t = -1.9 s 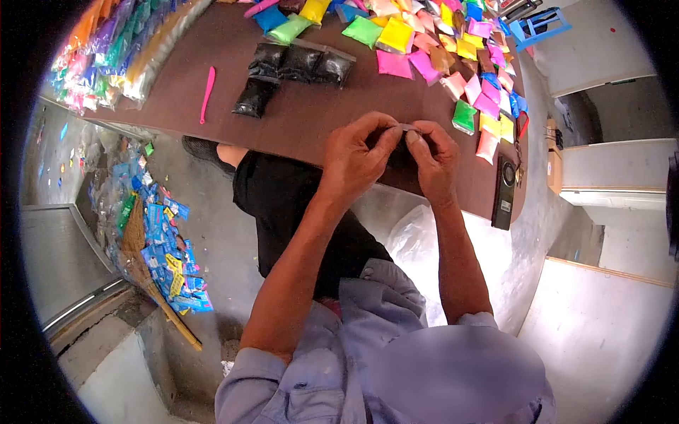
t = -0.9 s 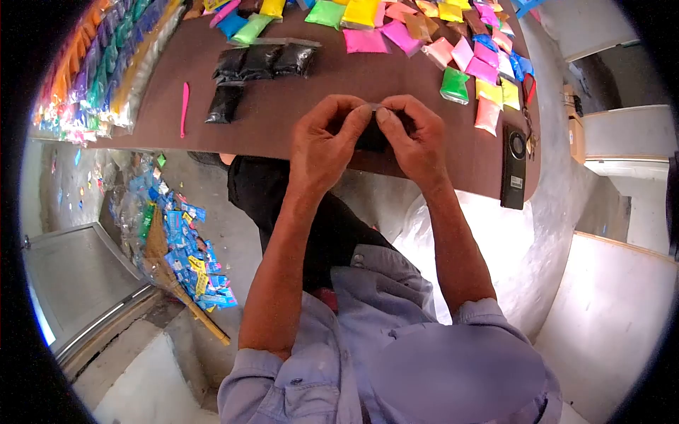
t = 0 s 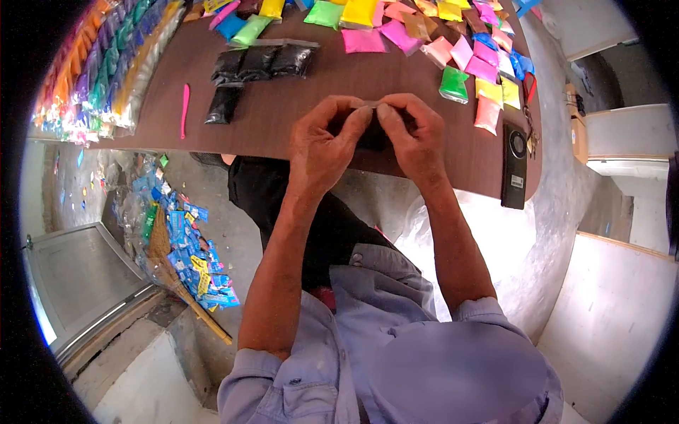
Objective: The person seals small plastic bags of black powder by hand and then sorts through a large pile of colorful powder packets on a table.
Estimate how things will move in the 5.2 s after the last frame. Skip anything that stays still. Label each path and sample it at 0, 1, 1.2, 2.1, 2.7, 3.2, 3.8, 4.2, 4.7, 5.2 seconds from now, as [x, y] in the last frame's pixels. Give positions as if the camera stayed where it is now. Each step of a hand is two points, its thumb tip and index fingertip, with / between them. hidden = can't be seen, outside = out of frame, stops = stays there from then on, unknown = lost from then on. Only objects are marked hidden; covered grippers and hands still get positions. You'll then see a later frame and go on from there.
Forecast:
small clear bag of black powder: [373, 127] [369, 117] [370, 115] [374, 109] [377, 105] [377, 104] [375, 105] [376, 105] [375, 106] [369, 110]
left hand: [366, 113]/[365, 108] [373, 124]/[368, 114] [373, 125]/[369, 116] [375, 123]/[369, 113] [377, 126]/[371, 114] [373, 125]/[368, 110] [374, 126]/[367, 112] [372, 128]/[366, 107] [372, 125]/[365, 110] [373, 122]/[368, 113]
right hand: [380, 109]/[378, 106] [386, 105]/[383, 104] [388, 104]/[385, 102] [387, 104]/[385, 98] [390, 102]/[389, 95] [392, 103]/[392, 97] [391, 105]/[392, 98] [392, 104]/[392, 96] [392, 107]/[391, 99] [386, 109]/[386, 104]

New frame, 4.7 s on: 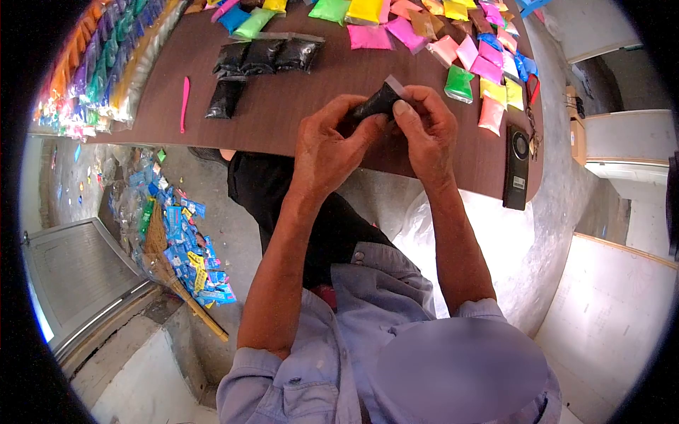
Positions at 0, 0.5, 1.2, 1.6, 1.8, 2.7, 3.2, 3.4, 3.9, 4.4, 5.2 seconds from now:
small clear bag of black powder: [381, 104] [375, 107] [373, 112] [373, 114] [372, 114] [372, 125] [372, 126] [373, 123] [366, 122] stops
left hand: [378, 123]/[371, 107] [379, 120]/[374, 111] [374, 118]/[370, 109] [374, 117]/[371, 109] [376, 118]/[372, 109] [370, 116]/[370, 111] [366, 110]/[368, 108] [364, 113]/[355, 101] [349, 141]/[341, 120] [350, 149]/[342, 128] [372, 157]/[349, 124]
right hand: [399, 105]/[397, 96] [393, 107]/[392, 102] [390, 110]/[388, 107] [389, 111]/[388, 109] [389, 112]/[387, 110] [385, 117]/[384, 113] [384, 118]/[383, 114] [386, 115]/[386, 113] [386, 111]/[385, 109] stops

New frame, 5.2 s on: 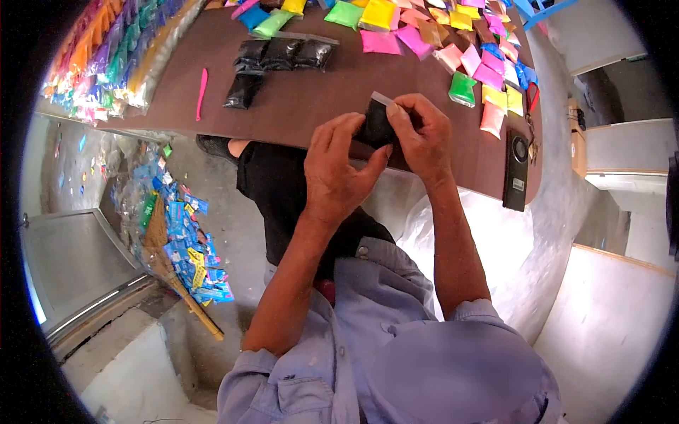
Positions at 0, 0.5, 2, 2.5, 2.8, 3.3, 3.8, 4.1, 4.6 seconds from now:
left hand: [381, 151]/[361, 118] [377, 147]/[362, 119] [373, 145]/[364, 123] stops
right hand: [393, 107]/[393, 107] [383, 113]/[389, 107] [380, 116]/[389, 105] [385, 112]/[388, 104] [385, 111]/[387, 103] [391, 109]/[388, 103] [379, 116]/[387, 104] stops

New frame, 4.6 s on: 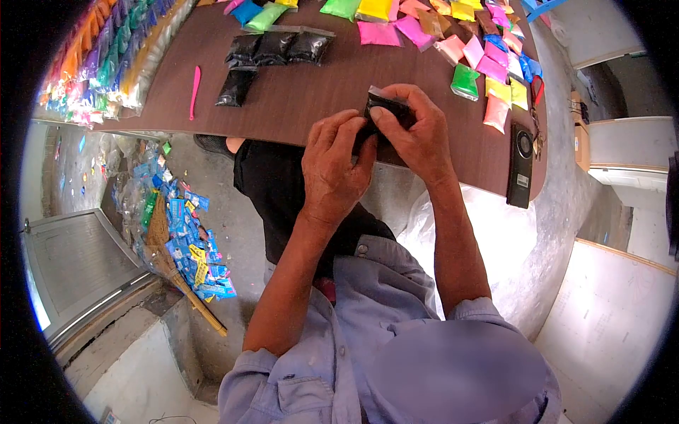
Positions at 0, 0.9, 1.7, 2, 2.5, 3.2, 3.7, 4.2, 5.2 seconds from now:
right hand: [377, 112]/[386, 97] [383, 106]/[387, 99] [383, 104]/[387, 97] [383, 106]/[387, 98] [384, 106]/[389, 100] [388, 106]/[387, 96] [392, 108]/[386, 93] [390, 107]/[386, 93] [384, 108]/[385, 93]

